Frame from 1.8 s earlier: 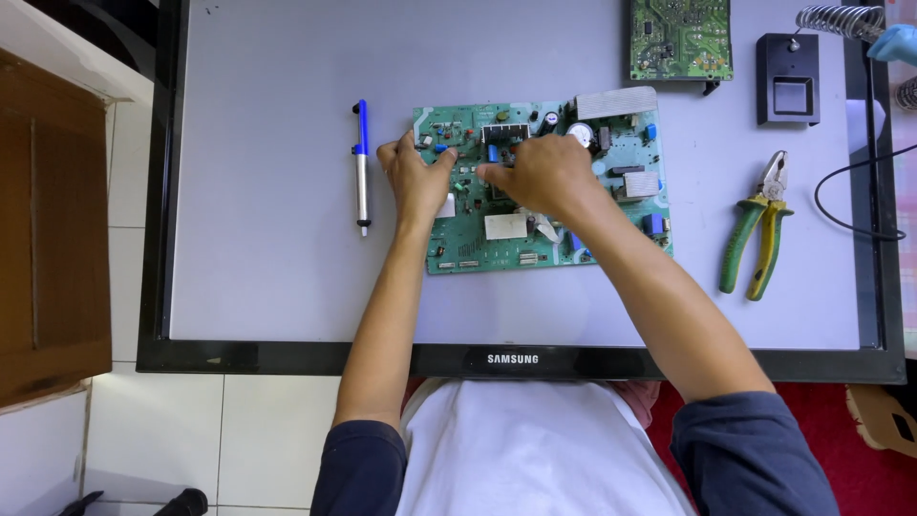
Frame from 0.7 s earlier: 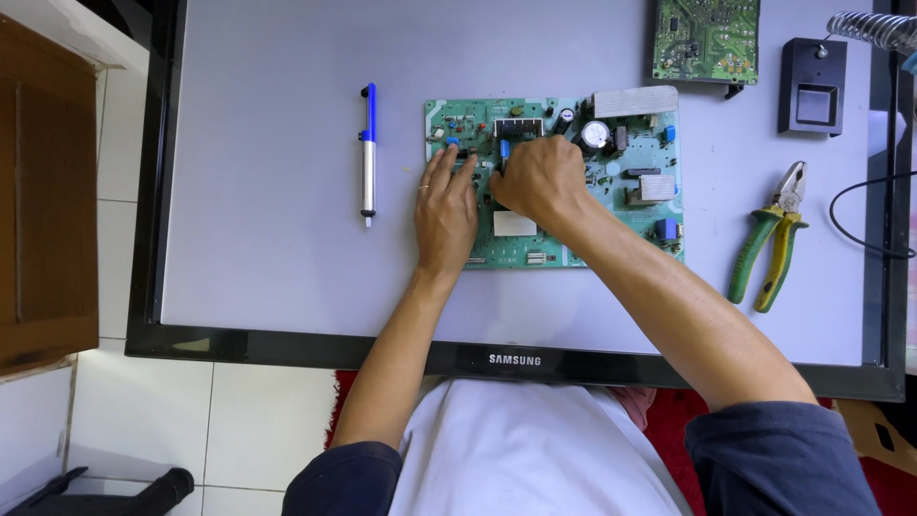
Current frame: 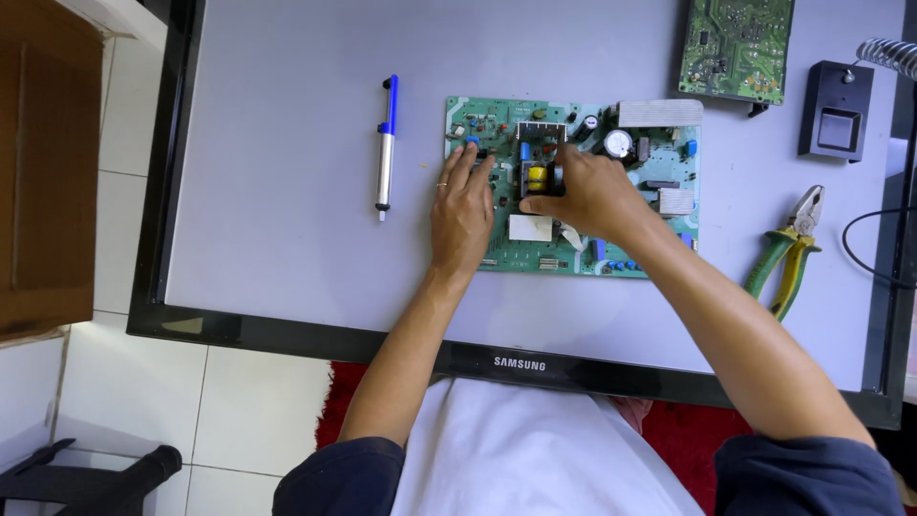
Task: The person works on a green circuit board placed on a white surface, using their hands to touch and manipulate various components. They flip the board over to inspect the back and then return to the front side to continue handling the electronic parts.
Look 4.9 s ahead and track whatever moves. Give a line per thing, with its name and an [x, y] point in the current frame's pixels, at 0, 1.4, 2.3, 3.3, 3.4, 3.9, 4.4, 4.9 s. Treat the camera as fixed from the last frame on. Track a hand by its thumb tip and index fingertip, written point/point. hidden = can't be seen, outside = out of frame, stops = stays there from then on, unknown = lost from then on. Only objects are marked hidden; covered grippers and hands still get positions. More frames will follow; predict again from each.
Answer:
left hand: [484, 182]/[492, 160] [561, 179]/[526, 186] [552, 206]/[528, 157] [531, 193]/[539, 168] [526, 190]/[541, 164] [519, 206]/[551, 167] [508, 208]/[545, 166] [510, 212]/[551, 177]
right hand: [526, 205]/[563, 167] [552, 241]/[570, 204] stops

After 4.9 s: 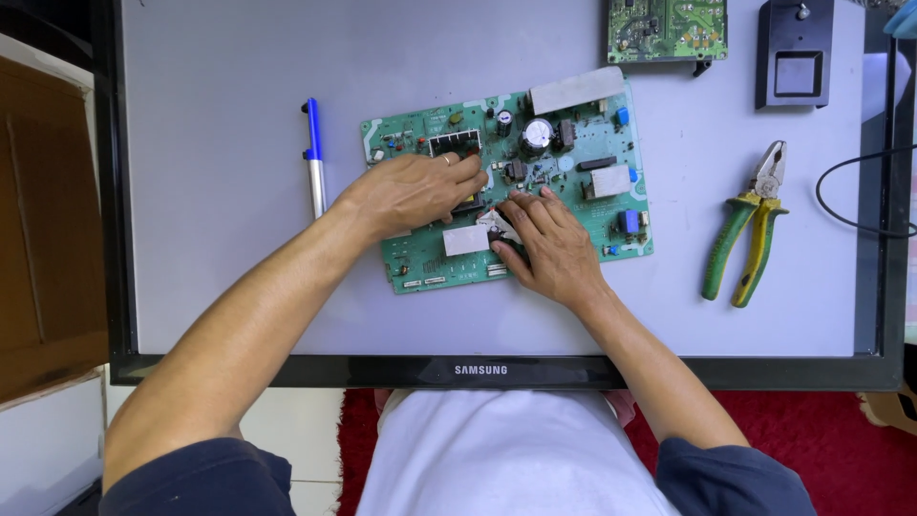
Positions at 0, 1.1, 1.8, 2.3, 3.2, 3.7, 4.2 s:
left hand: [442, 220]/[477, 179] [428, 212]/[400, 176] [422, 207]/[415, 185] [421, 205]/[416, 185] [415, 201]/[414, 184] stops
right hand: [489, 240]/[498, 204] [430, 179]/[491, 184] [428, 193]/[484, 181] [429, 195]/[480, 188] [436, 184]/[468, 175] [442, 188]/[459, 174] [449, 189]/[450, 178]

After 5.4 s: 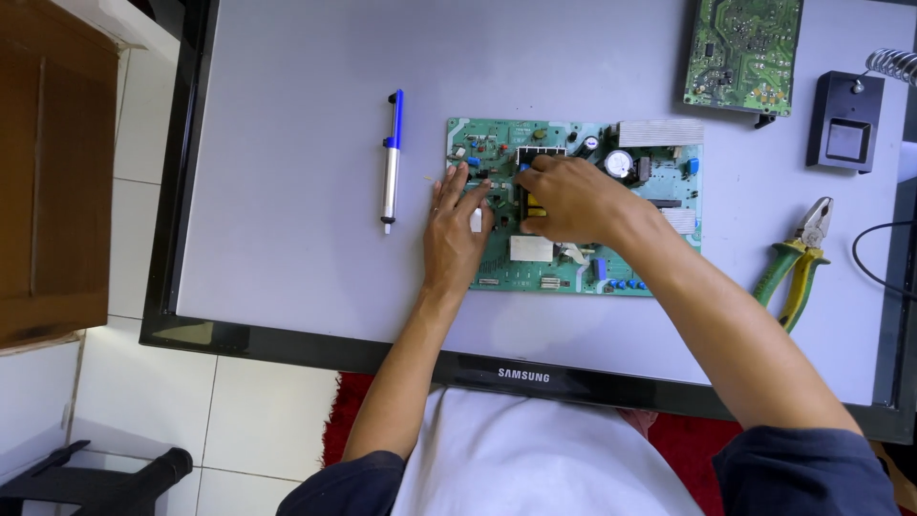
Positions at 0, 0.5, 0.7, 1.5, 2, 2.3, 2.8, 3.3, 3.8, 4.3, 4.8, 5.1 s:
right hand: [527, 226]/[528, 194] [542, 227]/[516, 180] [533, 221]/[535, 182] [516, 199]/[512, 192] [538, 219]/[519, 189] [540, 229]/[520, 203] [555, 229]/[529, 216] [547, 209]/[538, 214] [538, 216]/[521, 218] [570, 212]/[550, 204] [531, 203]/[557, 219] [527, 221]/[555, 221]

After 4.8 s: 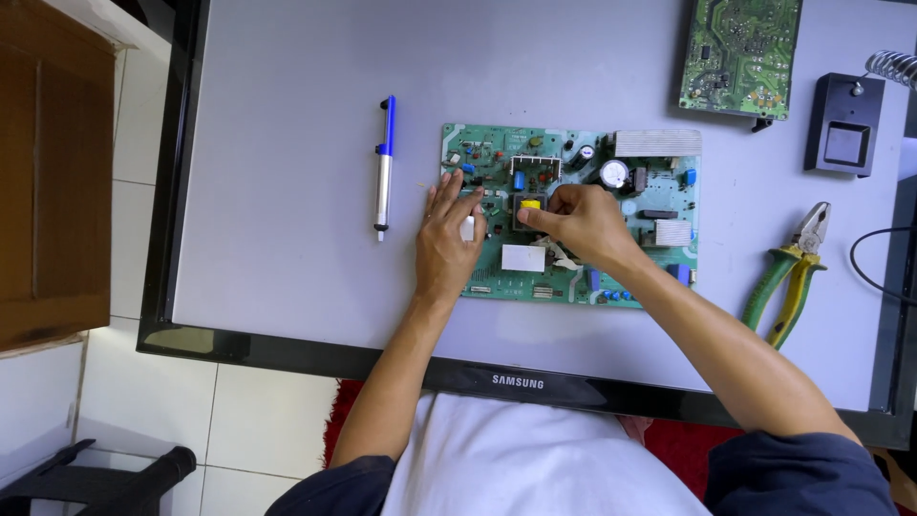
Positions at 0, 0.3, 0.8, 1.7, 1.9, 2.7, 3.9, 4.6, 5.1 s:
right hand: [524, 211]/[550, 226] [519, 228]/[548, 227] [504, 201]/[551, 203] [512, 205]/[516, 194] [512, 201]/[518, 194] [512, 193]/[523, 191] [516, 216]/[517, 215] [523, 242]/[519, 219] [548, 237]/[534, 200]

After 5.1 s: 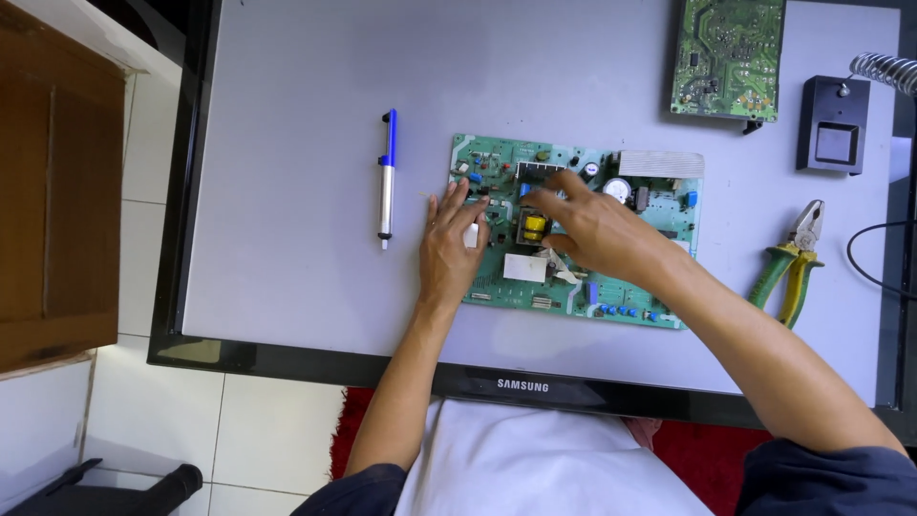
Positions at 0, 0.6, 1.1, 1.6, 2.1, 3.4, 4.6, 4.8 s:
right hand: [548, 241]/[533, 205] [533, 237]/[535, 205] [533, 243]/[533, 209] [531, 240]/[527, 221] [537, 224]/[526, 203] [515, 221]/[526, 210] [500, 209]/[554, 248] [492, 223]/[548, 252]

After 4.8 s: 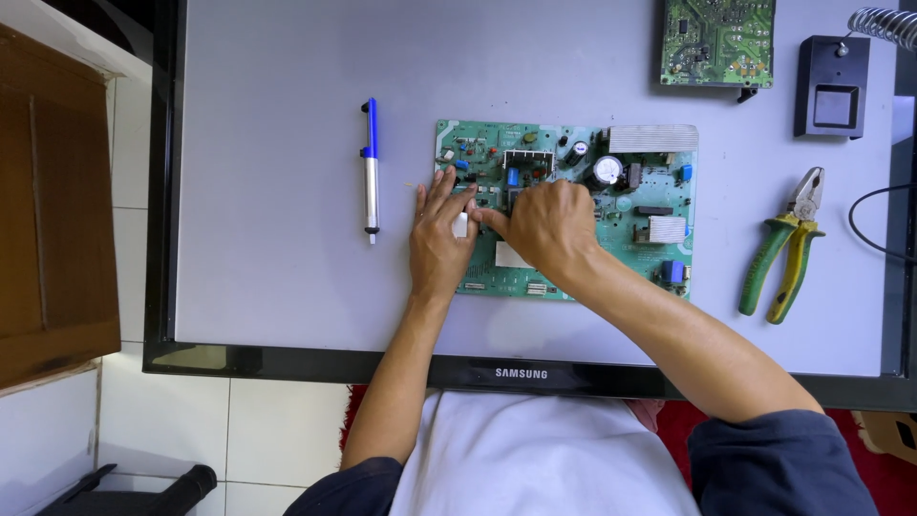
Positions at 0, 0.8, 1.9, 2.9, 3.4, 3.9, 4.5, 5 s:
left hand: [472, 205]/[475, 186] [471, 202]/[476, 187] [470, 201]/[475, 186] [470, 204]/[475, 188] [476, 204]/[473, 189] [534, 255]/[529, 188] [530, 275]/[543, 190] [544, 265]/[550, 198]
right hand: [481, 212]/[539, 238] [497, 209]/[543, 218] [507, 196]/[536, 222] [529, 228]/[535, 183] [529, 221]/[528, 183] [544, 289]/[555, 241] stops

